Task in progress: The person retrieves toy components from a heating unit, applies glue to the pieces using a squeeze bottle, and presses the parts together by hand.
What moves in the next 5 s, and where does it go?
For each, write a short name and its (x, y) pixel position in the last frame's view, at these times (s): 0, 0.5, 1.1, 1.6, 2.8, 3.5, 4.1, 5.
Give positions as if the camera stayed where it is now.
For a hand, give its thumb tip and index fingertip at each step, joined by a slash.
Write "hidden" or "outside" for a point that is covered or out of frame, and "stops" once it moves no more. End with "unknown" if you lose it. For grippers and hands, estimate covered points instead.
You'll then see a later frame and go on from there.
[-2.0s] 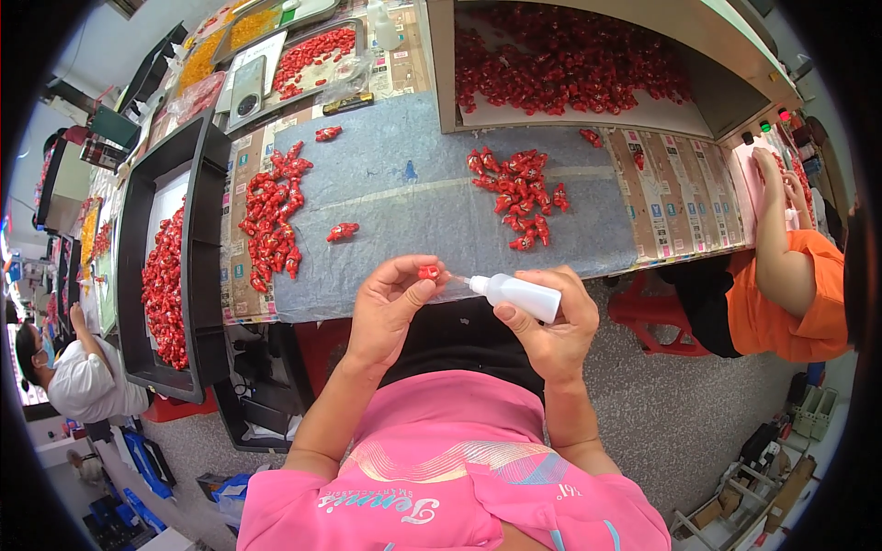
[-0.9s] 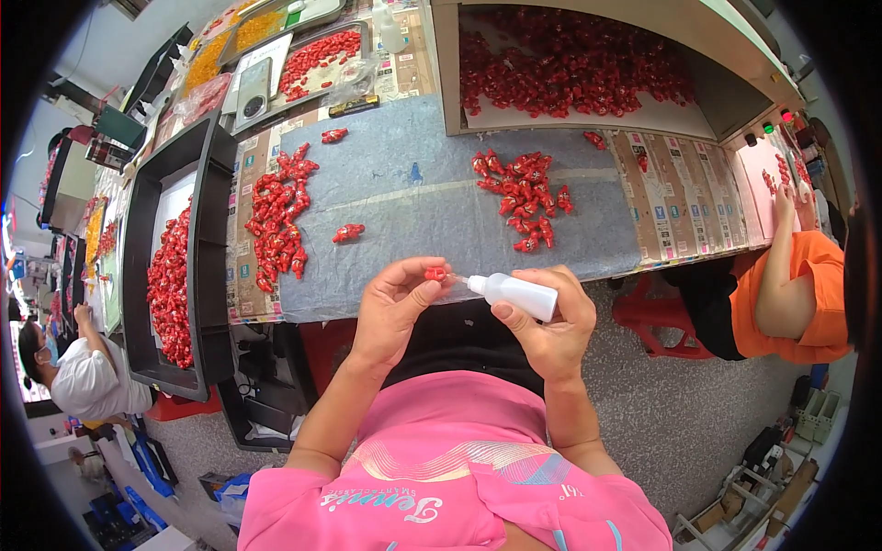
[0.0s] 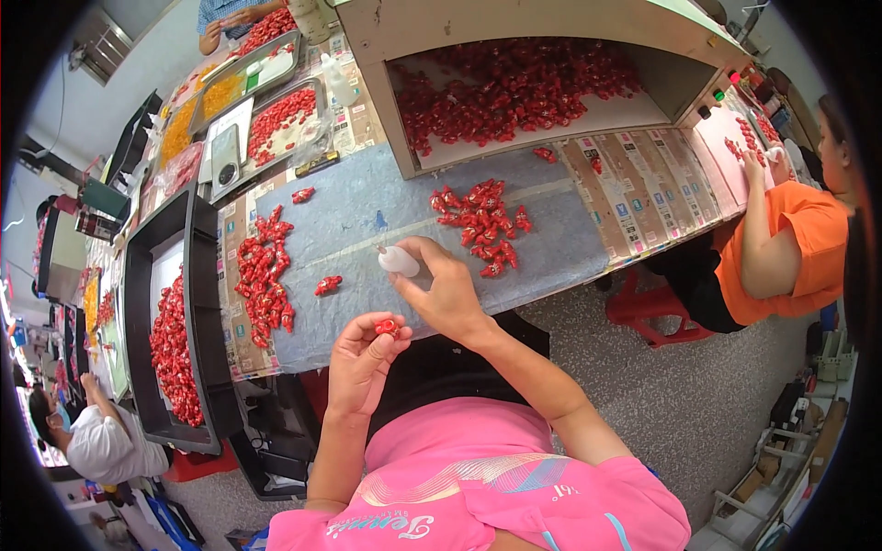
red plastic toy piece: (387, 328) (401, 325) (405, 326) (426, 326) (440, 333) (436, 334) (434, 337) (408, 332)
small red toy part: hidden hidden (441, 205) (438, 320) (447, 331) (444, 334) (443, 338) (418, 333)
left hand: (387, 336)/(387, 316) (400, 337)/(400, 317) (406, 336)/(401, 314) (432, 341)/(418, 321) (442, 341)/(432, 331) (435, 348)/(424, 334) (432, 351)/(423, 336) (409, 348)/(400, 334)
right hand: (400, 276)/(405, 246) (438, 156)/(436, 149) (450, 213)/(444, 202) (451, 326)/(453, 307) (459, 334)/(463, 322) (456, 336)/(457, 322) (453, 339)/(453, 328) (436, 342)/(429, 333)

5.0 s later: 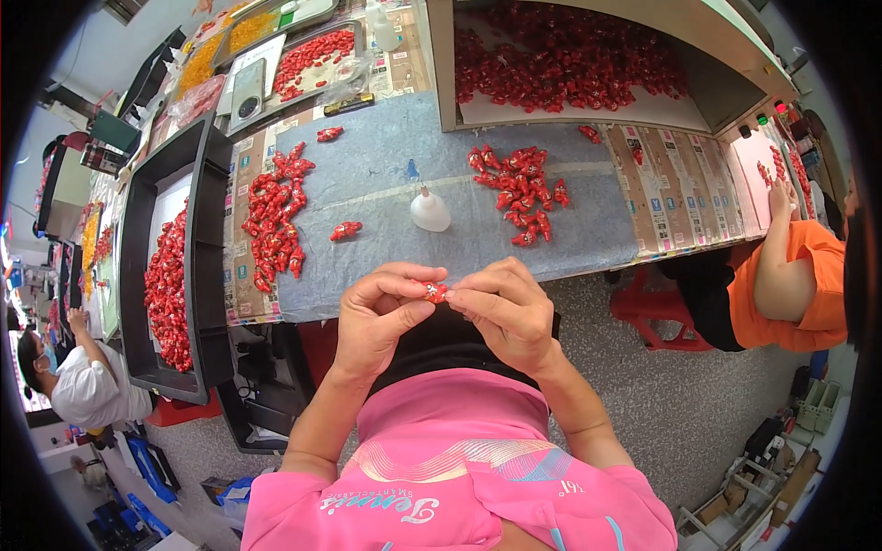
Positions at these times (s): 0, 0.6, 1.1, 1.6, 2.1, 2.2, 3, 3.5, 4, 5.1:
white glue squeeze bottle: (430, 212) (430, 212) (430, 212) (430, 212) (430, 212) (430, 212) (430, 212) (430, 212) (430, 212) (535, 278)
red plastic toy piece: (433, 292) (356, 190) stops
small red toy part: (442, 295) (365, 187) stops
red plastic toy piece: hidden hidden hidden hidden hidden hidden (452, 161) (464, 270) (413, 274) (441, 282)
left hand: (430, 310)/(424, 293) (352, 202)/(350, 191) (339, 201)/(341, 192) (406, 300)/(407, 290) (451, 321)/(457, 313) (452, 320)/(457, 311) (461, 313)/(469, 304) (461, 288)/(459, 253) (420, 284)/(419, 262) (437, 290)/(445, 267)
right hand: (461, 307)/(457, 296) (470, 289)/(471, 279) (488, 289)/(491, 280) (528, 207)/(526, 191) (478, 163)/(474, 150) (478, 162)/(475, 151) (463, 177)/(464, 167) (476, 291)/(483, 265) (438, 229)/(451, 187) (524, 285)/(536, 257)

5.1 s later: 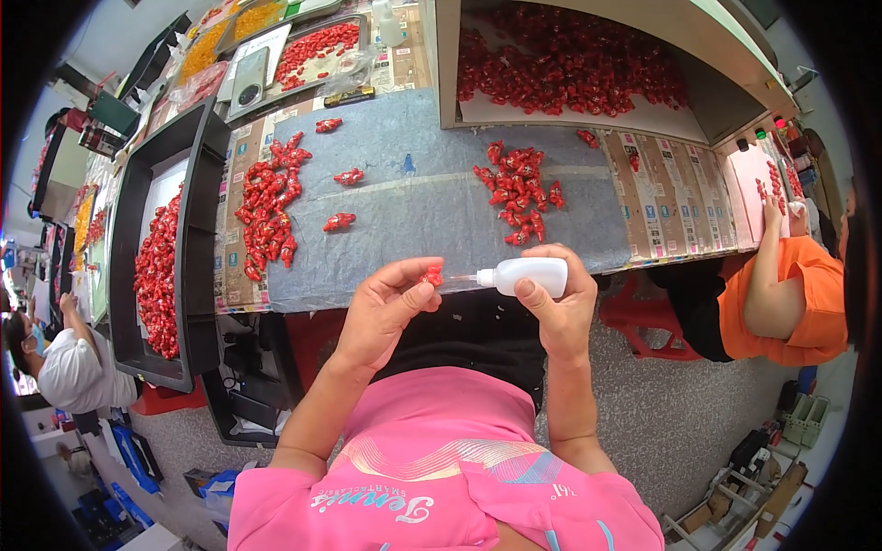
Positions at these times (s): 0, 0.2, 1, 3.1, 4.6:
white glue squeeze bottle: (528, 277) (526, 277) (527, 282) (524, 289) (425, 207)
red plastic toy piece: (433, 277) (433, 277) (432, 277) (435, 282) (406, 290)
right hand: (516, 283)/(529, 256) (516, 283)/(529, 257) (513, 287)/(526, 264) (512, 292)/(526, 268) (484, 177)/(476, 153)

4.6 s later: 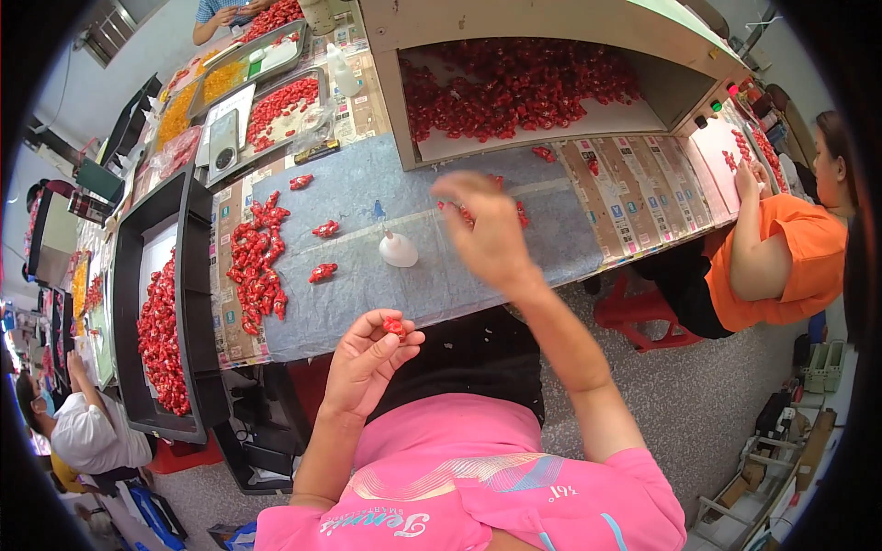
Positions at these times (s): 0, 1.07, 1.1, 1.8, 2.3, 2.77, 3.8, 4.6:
red plastic toy piece: (394, 326) (420, 327) (421, 328) (432, 333) (433, 338) (434, 337) (420, 338) (349, 288)
small red toy part: hidden (430, 322) (431, 323) (438, 331) (439, 337) (443, 339) (429, 342) (355, 286)
left hand: (395, 337)/(396, 315) (425, 334)/(412, 319) (427, 335)/(413, 320) (430, 338)/(424, 330) (434, 343)/(426, 336) (429, 350)/(424, 339) (419, 352)/(408, 342) (348, 298)/(340, 289)
right hand: (451, 211)/(441, 190) (442, 333)/(443, 318) (442, 334)/(444, 319) (446, 341)/(446, 325) (447, 349)/(448, 332) (457, 340)/(455, 328) (443, 345)/(440, 333) (460, 218)/(455, 202)

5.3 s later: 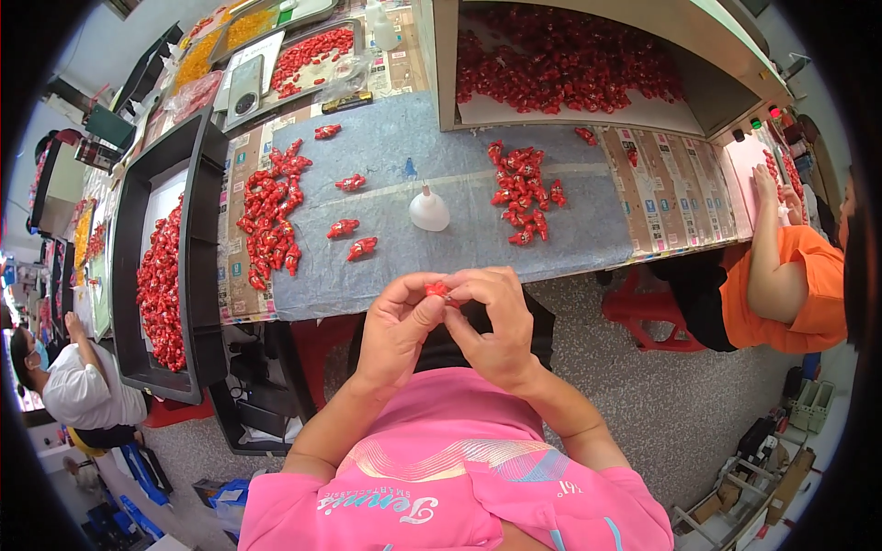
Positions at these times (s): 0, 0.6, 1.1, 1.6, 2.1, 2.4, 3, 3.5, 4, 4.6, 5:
white glue squeeze bottle: (429, 211) (443, 213) (541, 281) (538, 280) (534, 279) (534, 282) (534, 284) stops
red plastic toy piece: (437, 289) (407, 287) (439, 288) (446, 292) stops
left hand: (432, 297)/(439, 278) (401, 293)/(413, 269) (429, 294)/(441, 274) (434, 299)/(446, 279) unknown
right hand: (447, 309)/(457, 290) (438, 227)/(445, 188) (530, 292)/(540, 255) (533, 282)/(535, 262) (530, 281)/(532, 263) (530, 284)/(532, 265) stops

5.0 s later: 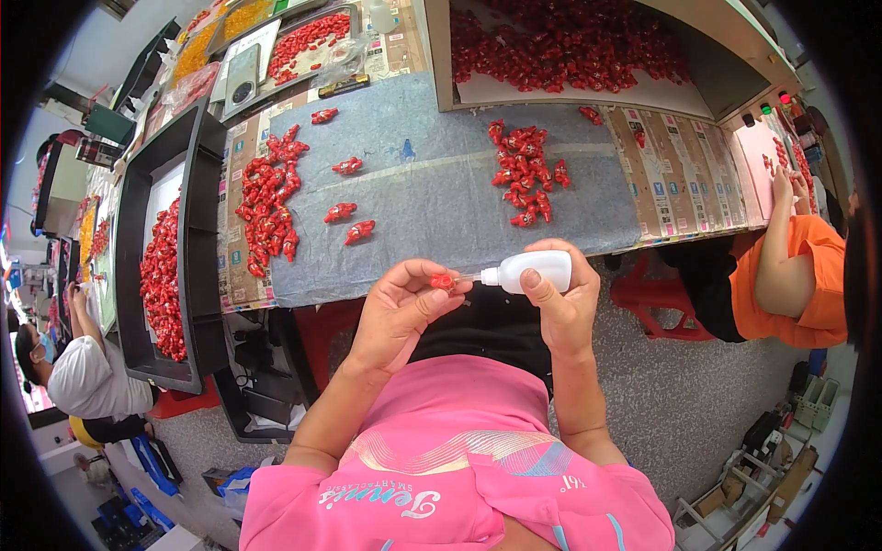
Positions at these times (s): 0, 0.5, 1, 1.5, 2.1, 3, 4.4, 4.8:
white glue squeeze bottle: (532, 271) (534, 272) (526, 258) (449, 205) (424, 181) stops
red plastic toy piece: (442, 281) (445, 284) (426, 281) (397, 278) (412, 277) (420, 281) (449, 297) (453, 296)
left hand: (445, 293)/(443, 273) (446, 295)/(445, 275) (429, 295)/(417, 273) (403, 291)/(391, 272) (412, 290)/(405, 270) (423, 294)/(414, 276) (450, 306)/(441, 292) (450, 306)/(445, 298)
right hand: (527, 272)/(530, 253) (528, 273)/(532, 255) (520, 259)/(525, 238) (435, 218)/(452, 190) (510, 121)/(505, 102) (509, 73)/(503, 70) (476, 289)/(463, 283) (474, 291)/(466, 286)

